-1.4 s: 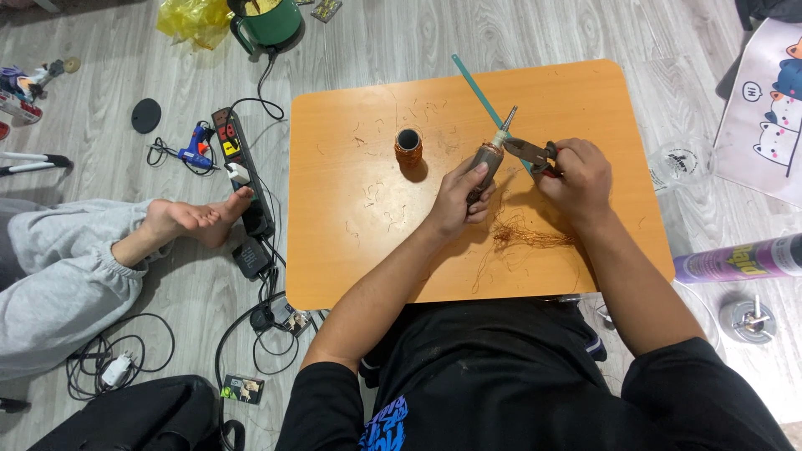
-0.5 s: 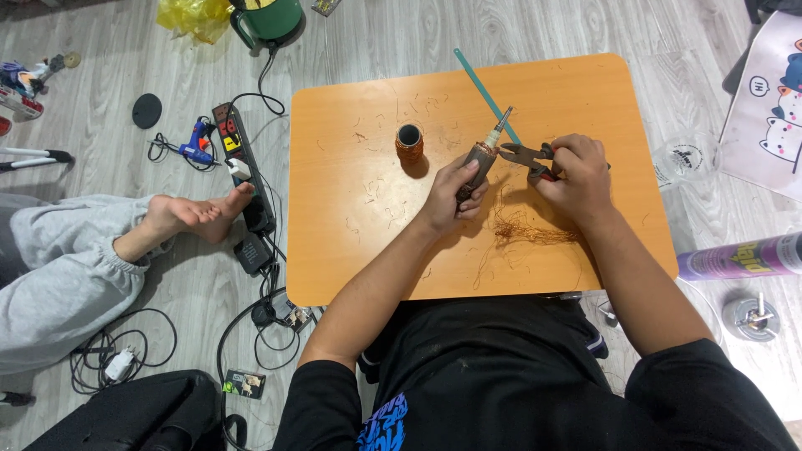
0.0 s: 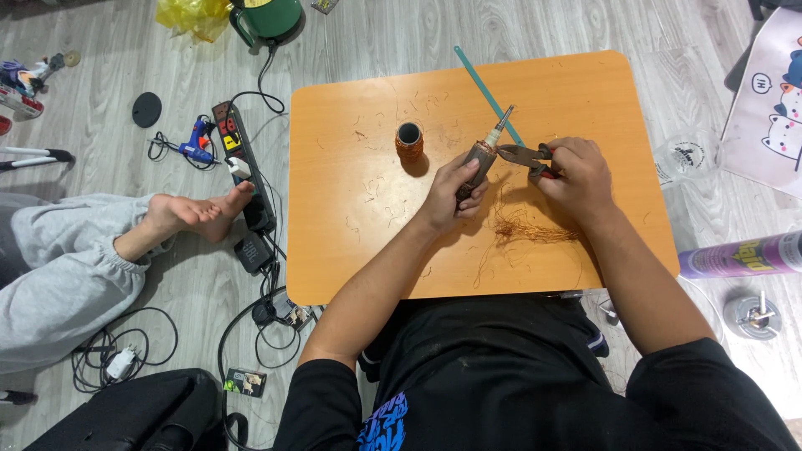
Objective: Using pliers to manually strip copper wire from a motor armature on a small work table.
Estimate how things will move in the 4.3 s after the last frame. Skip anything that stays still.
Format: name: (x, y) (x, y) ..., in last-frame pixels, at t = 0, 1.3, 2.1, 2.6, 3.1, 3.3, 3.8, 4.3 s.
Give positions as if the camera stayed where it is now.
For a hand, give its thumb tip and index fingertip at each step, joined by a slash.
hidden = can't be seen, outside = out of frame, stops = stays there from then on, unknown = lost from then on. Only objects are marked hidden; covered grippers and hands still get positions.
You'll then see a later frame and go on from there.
right hand: (542, 168)/(560, 177) (536, 163)/(556, 174) (517, 173)/(545, 170) (531, 174)/(545, 154) (539, 167)/(537, 145) (540, 166)/(538, 146) (538, 167)/(556, 168) (540, 166)/(545, 171)

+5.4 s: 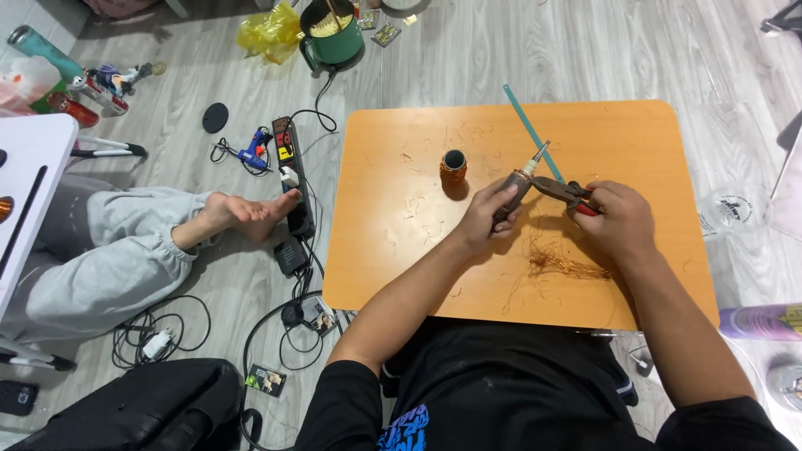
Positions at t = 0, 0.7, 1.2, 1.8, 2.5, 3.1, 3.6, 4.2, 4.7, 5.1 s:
left hand: (516, 187)/(527, 181) (517, 188)/(530, 183) (518, 192)/(533, 183) (514, 188)/(527, 187) (514, 190)/(528, 190) (514, 192)/(530, 189) (513, 191)/(527, 191) (521, 193)/(523, 174) (526, 195)/(515, 164) (534, 206)/(519, 171)

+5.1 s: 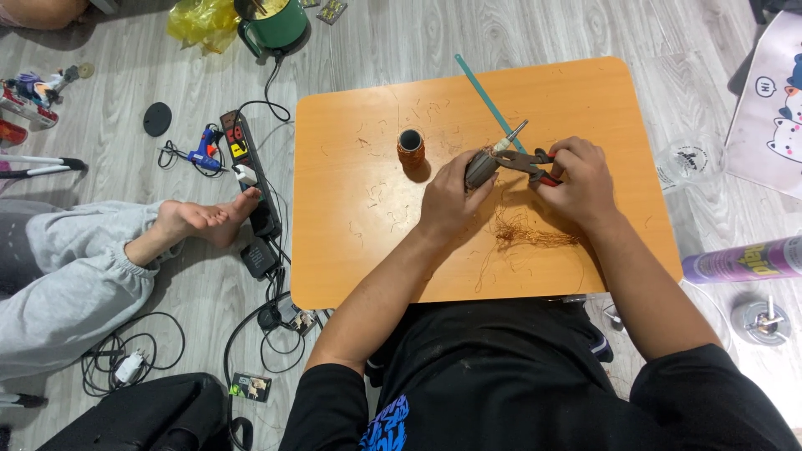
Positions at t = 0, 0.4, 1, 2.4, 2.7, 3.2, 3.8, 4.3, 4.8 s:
left hand: (496, 180)/(478, 145) (494, 177)/(478, 151) (493, 177)/(477, 150) (483, 169)/(475, 155) (485, 167)/(472, 151) (494, 176)/(477, 150) stops

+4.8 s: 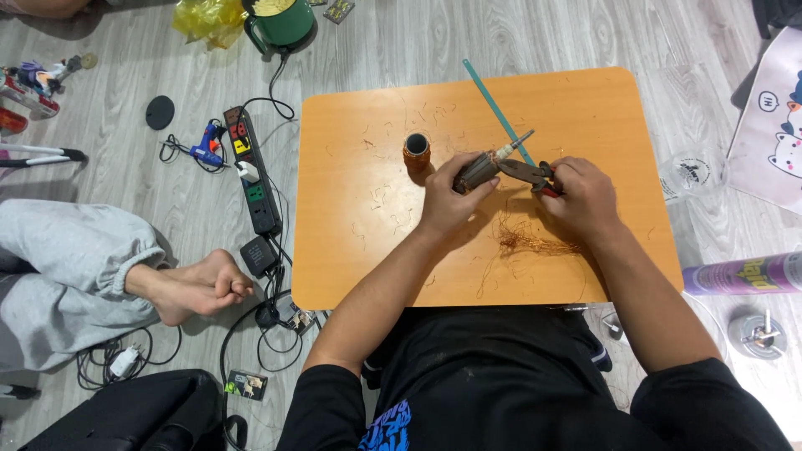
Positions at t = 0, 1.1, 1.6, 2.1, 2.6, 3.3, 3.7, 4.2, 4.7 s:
left hand: (503, 183)/(485, 154) (500, 184)/(482, 158) (503, 186)/(485, 159) (490, 173)/(490, 162) (475, 163)/(492, 158) (491, 176)/(485, 154) (490, 174)/(487, 157) (497, 179)/(484, 154) (498, 179)/(483, 152)

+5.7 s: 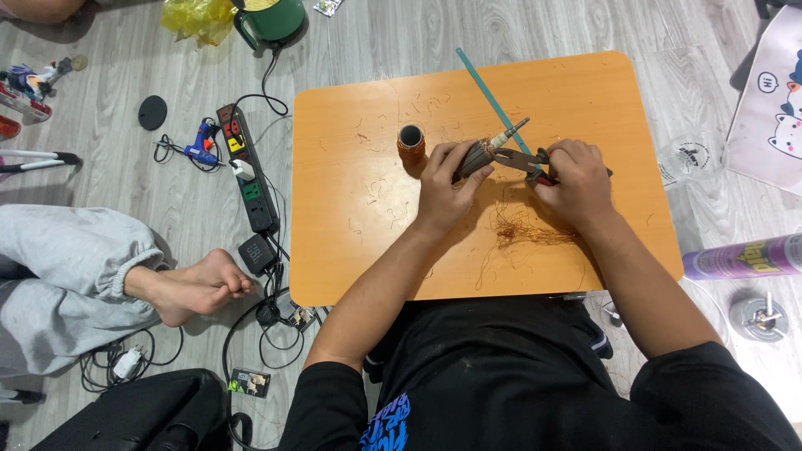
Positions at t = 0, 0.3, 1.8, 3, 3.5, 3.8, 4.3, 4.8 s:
motor armature with copper windings: (482, 153) (479, 153) (481, 156) (484, 158) (486, 160) (485, 163) (481, 171) (476, 162)
pliers with red and black handles: (530, 164) (527, 163) (531, 165) (533, 165) (533, 168) (532, 170) (529, 176) (545, 171)
left hand: (492, 167)/(476, 138) (493, 167)/(477, 140) (495, 170)/(480, 143) (461, 157)/(489, 157) (466, 158)/(494, 173) (464, 156)/(490, 173) (470, 155)/(487, 187) (458, 155)/(492, 168)

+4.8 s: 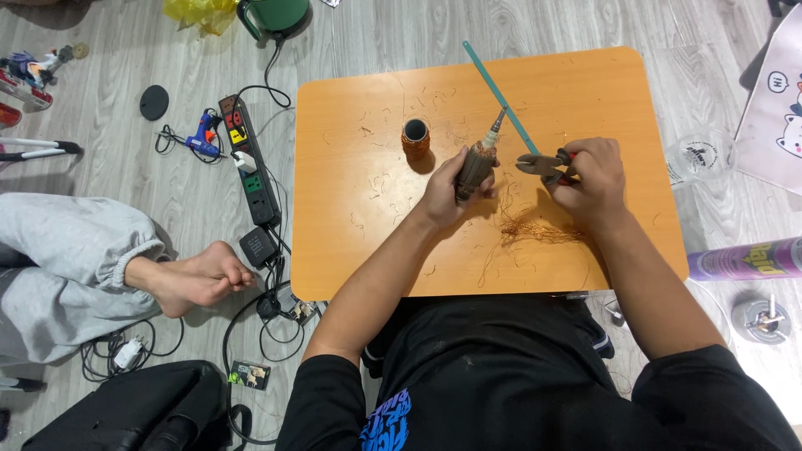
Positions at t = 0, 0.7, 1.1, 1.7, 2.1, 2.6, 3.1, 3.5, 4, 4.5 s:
pliers with red and black handles: (551, 167) (534, 163) (533, 163) (538, 161) (538, 161) (536, 162) (536, 159) (536, 163) (541, 157) (535, 162)
left hand: (463, 149)/(497, 163) (484, 161)/(494, 156) (484, 160)/(495, 155) (489, 161)/(487, 145) (497, 164)/(486, 139) (495, 164)/(481, 137) (494, 161)/(481, 135) (496, 164)/(482, 138) (488, 160)/(481, 138) (466, 148)/(486, 134)
right hand: (556, 162)/(572, 179) (553, 174)/(560, 176) (553, 174)/(562, 177) (558, 172)/(565, 174) (553, 171)/(564, 173) (557, 172)/(560, 172) (556, 173)/(564, 172) (555, 173)/(562, 176) (559, 167)/(566, 173) (539, 167)/(558, 176)

